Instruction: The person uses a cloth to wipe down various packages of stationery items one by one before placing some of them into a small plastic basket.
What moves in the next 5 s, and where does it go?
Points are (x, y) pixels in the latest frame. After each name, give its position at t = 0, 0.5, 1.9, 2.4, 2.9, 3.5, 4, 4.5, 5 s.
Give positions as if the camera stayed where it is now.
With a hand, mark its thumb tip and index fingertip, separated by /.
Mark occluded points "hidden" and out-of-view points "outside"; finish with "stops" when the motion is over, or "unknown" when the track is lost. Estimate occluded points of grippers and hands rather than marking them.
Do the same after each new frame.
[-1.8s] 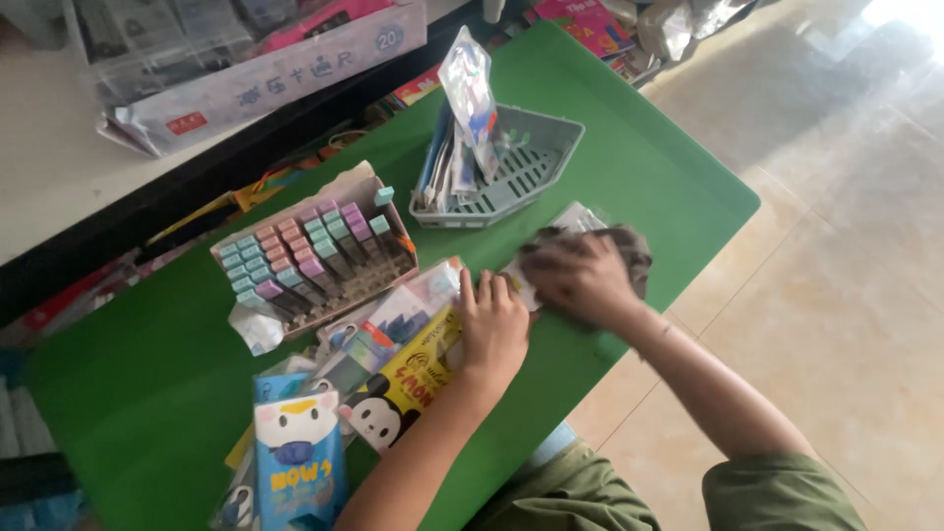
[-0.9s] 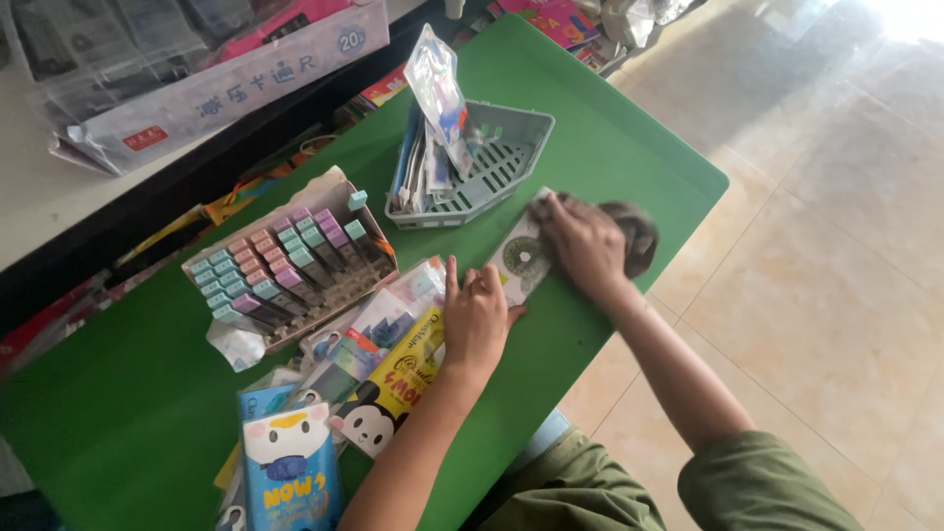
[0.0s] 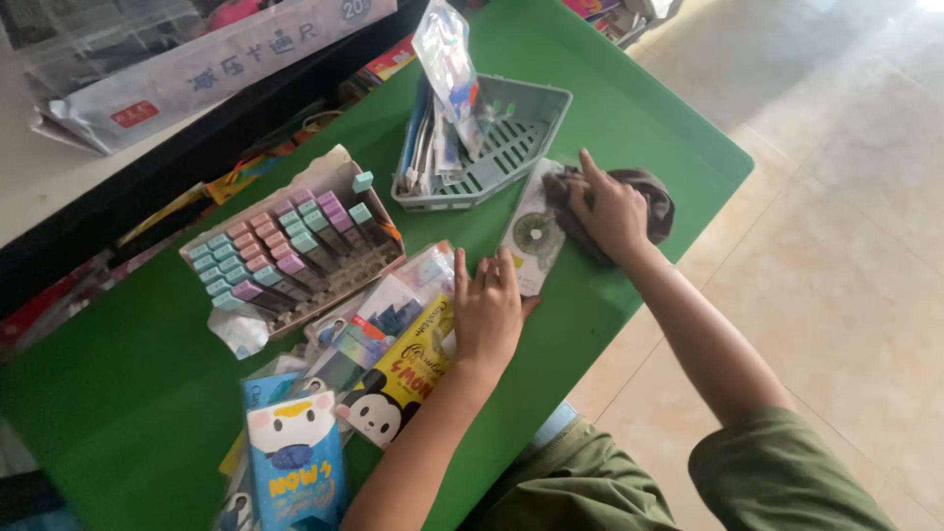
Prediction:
dark gray-brown cloth: (631, 204) (600, 235) (615, 199) (600, 242) (616, 270) (613, 282) (614, 246) (619, 260) (639, 242)
white stationery pack with kiwi picture: (535, 229) (539, 216) (534, 226) (542, 226) (548, 269) (562, 257) (538, 257) stops
left hand: (541, 297)/(500, 245) (535, 301)/(495, 239) (562, 309)/(509, 233) (548, 285)/(498, 228) (524, 303)/(488, 277) (543, 319)/(510, 286) (519, 295)/(504, 278) (524, 313)/(503, 283) (525, 316)/(503, 279)
right hand: (575, 191)/(583, 154) (543, 250)/(528, 213) (553, 220)/(543, 186) (532, 274)/(527, 231) (565, 270)/(563, 259) (647, 248)/(639, 240) (540, 272)/(531, 245) (552, 268)/(555, 255) (565, 244)/(562, 228)

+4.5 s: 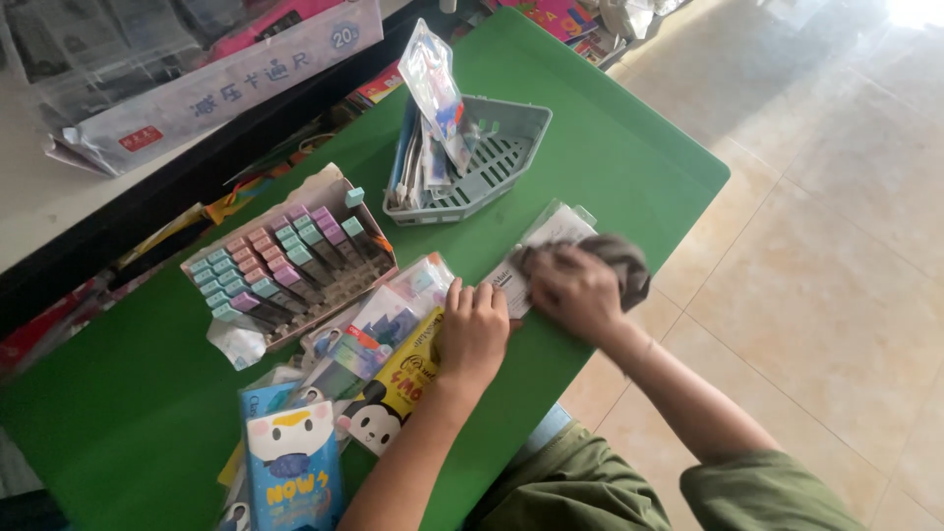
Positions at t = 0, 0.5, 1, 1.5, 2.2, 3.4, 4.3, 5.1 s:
dark gray-brown cloth: (608, 265) (626, 247) (618, 232) (600, 258) (622, 221) (618, 205) (605, 251) (611, 263)
left hand: (517, 319)/(496, 291) (518, 322)/(495, 286) (503, 317)/(491, 294) (485, 306)/(495, 283) (502, 311)/(503, 309) (506, 307)/(503, 306) (505, 311)/(499, 312) (508, 316)/(500, 313)
right hand: (543, 275)/(546, 262) (555, 251)/(552, 235) (545, 238)/(541, 234) (545, 285)/(534, 274) (542, 222)/(541, 209) (536, 201)/(535, 188) (528, 265)/(523, 247) (538, 273)/(531, 260)

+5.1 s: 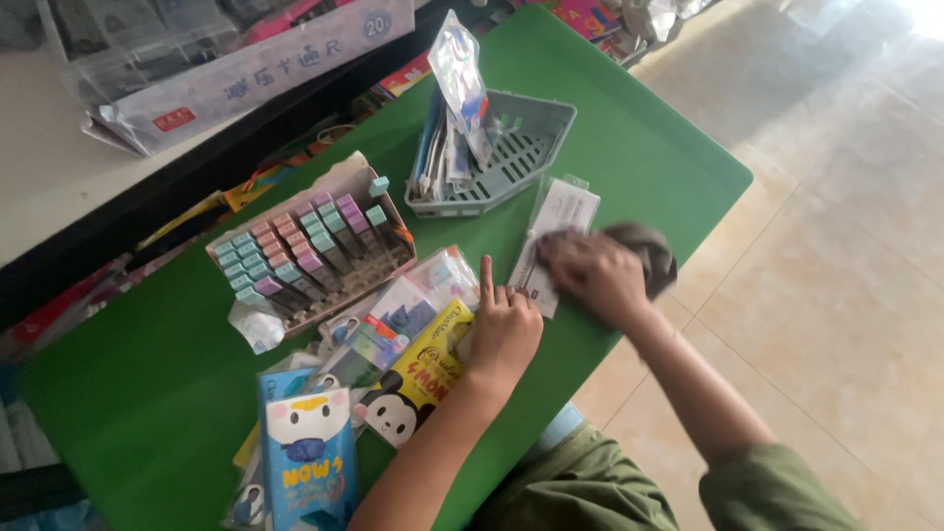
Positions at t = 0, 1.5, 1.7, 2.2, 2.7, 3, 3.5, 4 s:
dark gray-brown cloth: (628, 257) (617, 230) (617, 230) (617, 230) (617, 230) (617, 230) (645, 212) (612, 224)
white stationery pack with kiwi picture: (552, 243) (387, 333) (387, 333) (387, 345) stops
clear ruler set pack with blue and red cartoon: (462, 84) (462, 84) (462, 84) (462, 84) (527, 73) (553, 186) (534, 244) (533, 255)
left hand: (523, 308)/(514, 304) (357, 403)/(354, 391) (402, 391)/(364, 379) (496, 206)/(464, 169) (508, 215)/(492, 182) (503, 238)/(466, 214) (508, 275)/(493, 281) (535, 313)/(504, 277)
right hand: (554, 265)/(547, 252) (451, 320)/(417, 311) (449, 341)/(422, 313) (466, 162)/(505, 73) (479, 135)/(537, 54) (534, 187)/(581, 145) (555, 238)/(560, 188) (655, 174)/(642, 174)

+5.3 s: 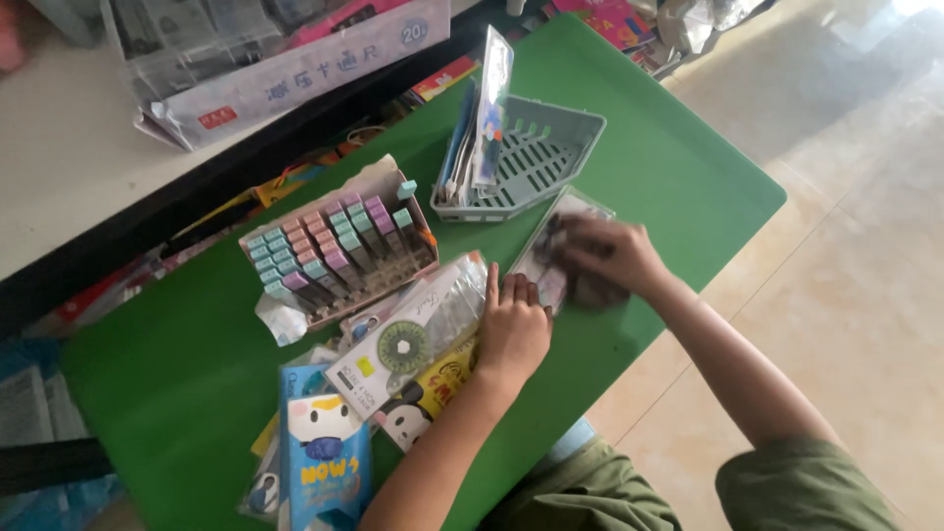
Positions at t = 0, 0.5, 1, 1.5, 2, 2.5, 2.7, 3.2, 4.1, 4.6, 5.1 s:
dark gray-brown cloth: (590, 265) (584, 244) (589, 232) (572, 246) (573, 243) (547, 283) (581, 243) (594, 291) (567, 283) (566, 282) (559, 268)
clear ruler set pack with blue and red cartoon: (552, 251) (544, 263) (545, 261) (538, 267) (536, 263) (559, 244) (546, 267) (567, 256) (575, 256) (565, 254) (563, 254)
left hand: (546, 307)/(524, 284) (545, 311)/(526, 290) (546, 308)/(533, 285) (545, 309)/(529, 283) (545, 307)/(530, 288) (545, 331)/(541, 332) (551, 325)/(544, 323) (552, 298)/(506, 262) (583, 337)/(549, 311) (578, 331)/(541, 325) (571, 329)/(539, 335)
right hand: (573, 259)/(571, 238) (565, 239)/(562, 223) (576, 217)/(572, 203) (554, 229)/(561, 207) (558, 229)/(564, 212) (535, 282)/(530, 268) (564, 242)/(566, 231) (596, 273)/(594, 274) (562, 297)/(551, 271) (562, 293)/(552, 267) (557, 287)/(546, 256)

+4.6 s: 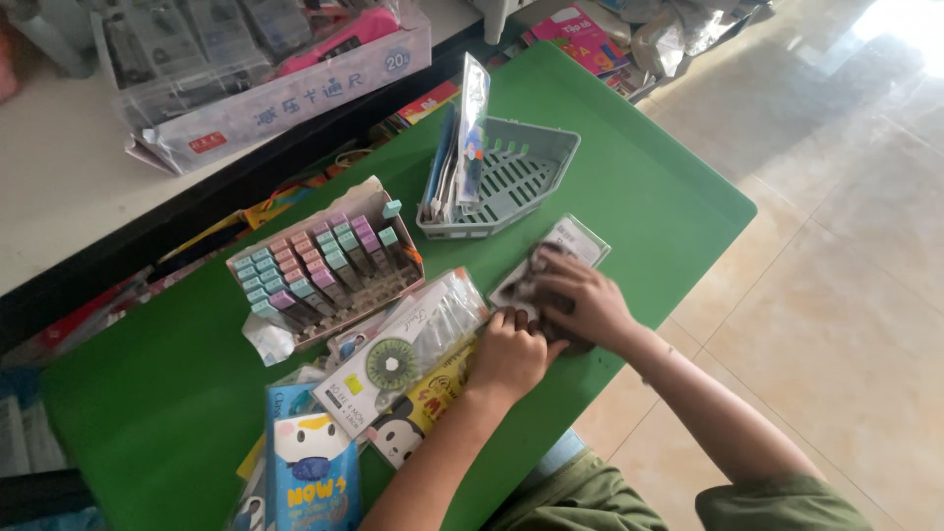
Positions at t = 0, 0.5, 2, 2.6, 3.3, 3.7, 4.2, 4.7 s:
dark gray-brown cloth: (552, 298) (544, 285) (549, 298) (579, 262) (612, 257) stops
clear ruler set pack with blue and red cartoon: (546, 270) (544, 270) (550, 270) (539, 284) (553, 287) (498, 308) (387, 349) (387, 363)
left hand: (564, 346)/(529, 341) (558, 345)/(527, 352) (555, 345)/(532, 354) (555, 344)/(531, 350) (539, 311)/(497, 282) (478, 350)/(474, 342) (396, 407)/(382, 400) (482, 222)/(474, 223)
right hand: (548, 309)/(537, 283) (543, 303)/(531, 273) (549, 300)/(538, 274) (565, 261)/(560, 234) (623, 234)/(630, 220) (537, 298)/(537, 254) (461, 357)/(423, 326) (500, 173)/(474, 130)

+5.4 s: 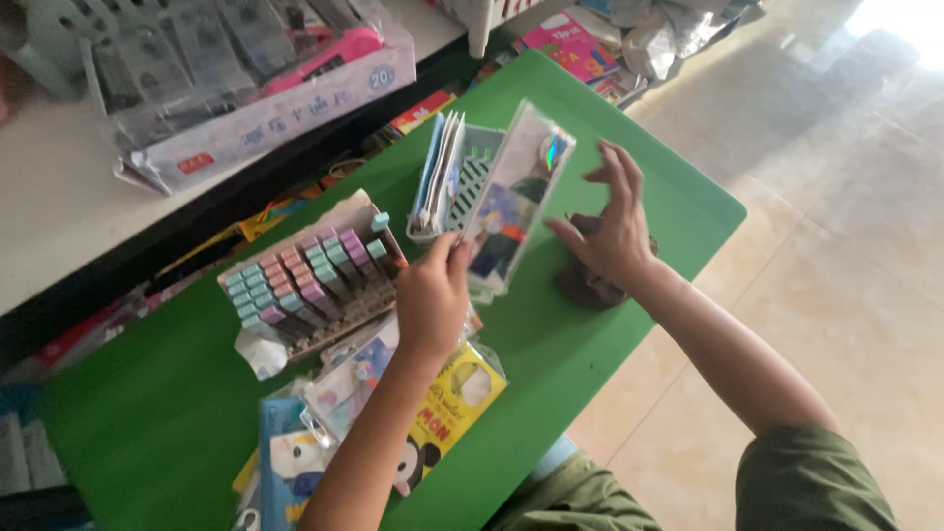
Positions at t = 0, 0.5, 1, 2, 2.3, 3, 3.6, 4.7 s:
dark gray-brown cloth: (593, 270) (619, 255) (585, 241) (597, 239) (574, 249) (561, 244) (529, 284) (568, 275)
clear ruler set pack with dark blue cartoon: (516, 198) (536, 275) (521, 286) (530, 276) (528, 274) (523, 284) (545, 258) (525, 279)
left hand: (466, 245)/(462, 237) (514, 301)/(485, 261) (521, 329)/(489, 295) (523, 329)/(493, 278) (519, 333)/(495, 284) (495, 329)/(495, 313) (496, 326)/(496, 317) (515, 321)/(469, 285)
right hand: (550, 223)/(592, 156) (606, 258)/(642, 201) (544, 275)/(548, 244) (552, 251)/(559, 244) (536, 264)/(539, 258) (522, 262)/(532, 253) (508, 306)/(511, 292) (534, 295)/(541, 286)

